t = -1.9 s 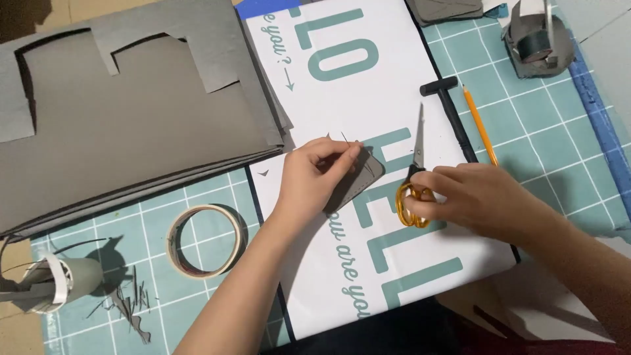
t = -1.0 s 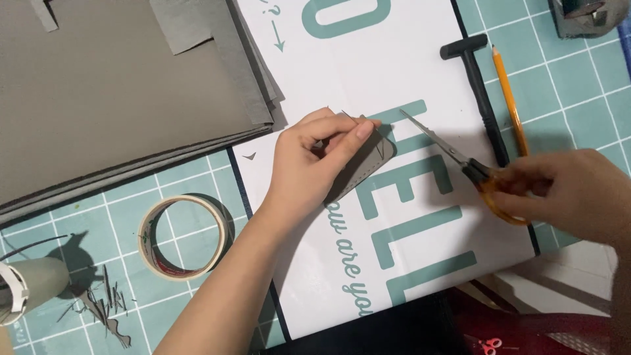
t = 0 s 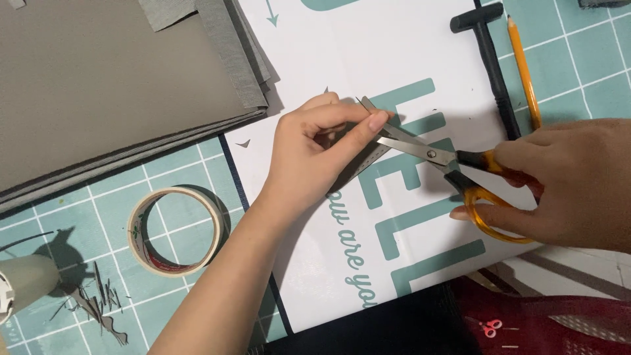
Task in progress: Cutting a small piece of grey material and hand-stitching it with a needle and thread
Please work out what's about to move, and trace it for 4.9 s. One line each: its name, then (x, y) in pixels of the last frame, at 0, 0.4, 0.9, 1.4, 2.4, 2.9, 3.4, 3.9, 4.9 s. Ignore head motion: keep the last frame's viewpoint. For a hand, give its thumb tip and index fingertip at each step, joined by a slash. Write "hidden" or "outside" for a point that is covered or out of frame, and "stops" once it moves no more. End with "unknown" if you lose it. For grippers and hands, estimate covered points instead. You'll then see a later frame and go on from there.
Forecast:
orange-handled scissors: (449, 161) (443, 156) (463, 175) (458, 198) (489, 183) (488, 168) (486, 139) (475, 111) (490, 124)
small scalloped grey fabric piece: (362, 148) (357, 141) (347, 142) (347, 142) (347, 142) (347, 142) (347, 142) (371, 125) (365, 122)
sewing needle with dark thread: (363, 105) (373, 114) (320, 106) (283, 172) stops
left hand: (382, 118)/(390, 116) (387, 128)/(395, 112) (320, 136)/(326, 127) (300, 192)/(283, 194) (117, 294)/(113, 302) (142, 338)/(138, 306) (212, 280)/(218, 286) (383, 151)/(379, 141) (399, 140)/(394, 144)
right hand: (466, 216)/(520, 191) (473, 190)/(524, 191) (468, 223)/(508, 227) (456, 236)/(514, 222) (481, 233)/(533, 225) (487, 220)/(511, 199) (493, 180)/(519, 164) (437, 162)/(443, 139) (408, 136)/(404, 137)

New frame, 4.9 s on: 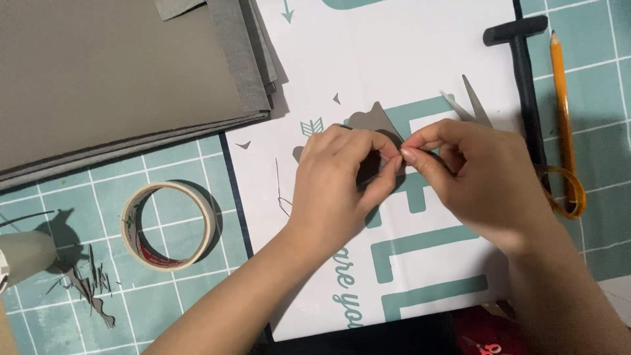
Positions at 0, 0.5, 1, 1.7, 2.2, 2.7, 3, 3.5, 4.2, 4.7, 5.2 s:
small scalloped grey fabric piece: (369, 133) (371, 130) (370, 132) (366, 130) (371, 126) (374, 127) (370, 131) (370, 128) (374, 128) (390, 170) (392, 170)
left hand: (398, 160)/(393, 163) (400, 158)/(402, 144) (401, 159)/(401, 163) (391, 158)/(395, 153) (393, 159)/(397, 156) (401, 157)/(402, 159) (400, 160)/(400, 161) (395, 152)/(400, 156) (399, 157)/(401, 156) (400, 161)/(403, 162) (397, 155)/(401, 147)
right hand: (411, 154)/(407, 153) (406, 150)/(410, 150) (417, 237)/(398, 242) (212, 212)/(172, 221) (145, 339)/outside unknown

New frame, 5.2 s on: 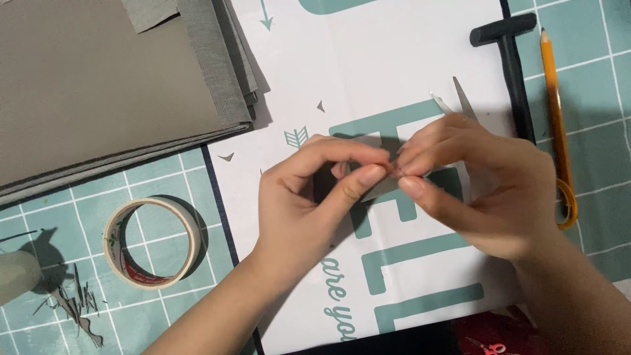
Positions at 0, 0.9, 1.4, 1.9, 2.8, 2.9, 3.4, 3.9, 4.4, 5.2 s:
small scalloped grey fabric piece: (375, 185) (379, 160) (384, 162) (384, 164) (376, 170) (375, 169) (375, 150) (372, 147) (375, 156) (376, 155)
left hand: (378, 170)/(382, 162) (396, 194)/(392, 184) (394, 186)/(390, 185) (401, 191)/(392, 189) (396, 180)/(388, 179) (395, 179)/(386, 178) (394, 178)/(387, 181) (389, 176)/(387, 177) (392, 176)/(392, 173) (384, 173)/(385, 183)
right hand: (403, 181)/(407, 179) (402, 192)/(402, 196) (401, 186)/(403, 182) (406, 185)/(403, 186) (405, 181)/(406, 179) (404, 181)/(405, 180) (399, 175)/(408, 176) (399, 169)/(403, 172) (401, 167)/(405, 173) (400, 171)/(407, 168)

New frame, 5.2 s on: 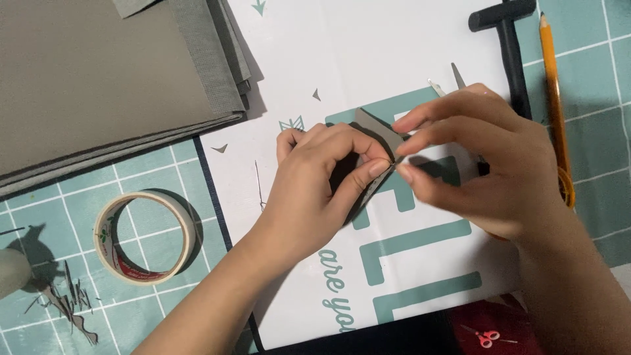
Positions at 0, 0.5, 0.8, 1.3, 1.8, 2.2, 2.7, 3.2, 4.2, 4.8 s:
small scalloped grey fabric piece: (375, 143) (373, 143) (371, 143) (373, 143) (372, 143) (371, 137) (373, 133) (370, 127) (374, 127) (377, 131)
left hand: (383, 161)/(383, 171) (386, 166)/(385, 173) (390, 167)/(386, 173) (386, 163)/(384, 171) (388, 166)/(384, 171) (376, 161)/(368, 166) (378, 160)/(376, 159) (381, 141)/(372, 149) (367, 150)/(370, 154) (370, 149)/(371, 151)
right hand: (399, 160)/(406, 156) (399, 164)/(404, 164) (406, 154)/(406, 164) (393, 170)/(405, 162) (404, 158)/(407, 160) (412, 151)/(413, 149) (415, 149)/(417, 140) (409, 157)/(412, 140) (407, 157)/(411, 154) (410, 157)/(414, 160)

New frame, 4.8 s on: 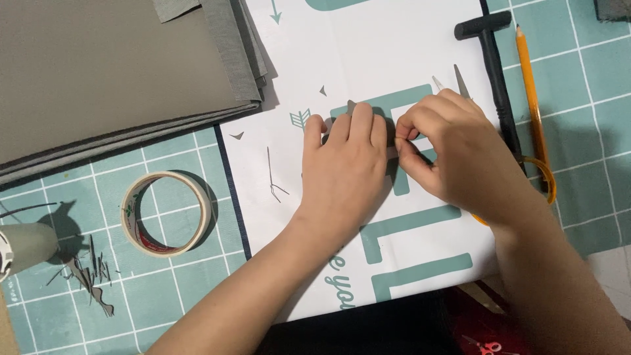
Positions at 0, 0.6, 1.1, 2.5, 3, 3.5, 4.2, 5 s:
orange-handled scissors: (461, 86) (461, 86) (461, 86) (486, 151) (516, 199) (450, 220) (444, 212) (440, 213)
small scalloped grey fabric piece: (375, 120) (378, 129) (376, 125) (371, 148) (370, 146) (366, 149) (374, 143) (375, 136)
left hand: (369, 136)/(370, 138) (364, 139)/(367, 140) (369, 139)/(373, 141) (379, 141)/(381, 144) (376, 143)/(377, 143) (375, 149)/(376, 149) (386, 159)/(388, 156) (377, 161)/(380, 168)
right hand: (404, 145)/(407, 147) (404, 145)/(406, 145) (399, 141)/(403, 139) (485, 211)/(537, 187) (516, 257)/(516, 229) (450, 254)/(475, 283) (446, 243)/(469, 274) (439, 247)/(468, 269)

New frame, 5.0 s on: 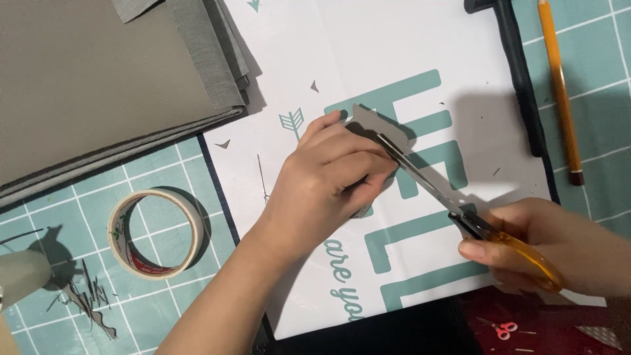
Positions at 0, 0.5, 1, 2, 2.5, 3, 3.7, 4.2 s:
orange-handled scissors: (456, 212) (454, 210) (487, 147) (490, 127) (484, 137) (479, 148) stops
small scalloped grey fabric piece: (380, 135) (374, 136) (357, 167) stops
sewing needle with dark thread: (261, 175) (261, 175) (261, 175) (261, 175) (261, 175) (281, 179) hidden hidden
left hand: (384, 165)/(387, 175) (387, 167)/(386, 175) (186, 246)/(174, 242) outside (264, 201)/(251, 206) (247, 212)/(257, 205) (146, 293)/(143, 279) outside
right hand: (456, 248)/(490, 271) (461, 251)/(501, 265) (508, 192)/(513, 182) (509, 172)/(521, 162) (497, 184)/(515, 167) (458, 188)/(460, 174) (352, 155)/(343, 163) (574, 54)/(546, 25)

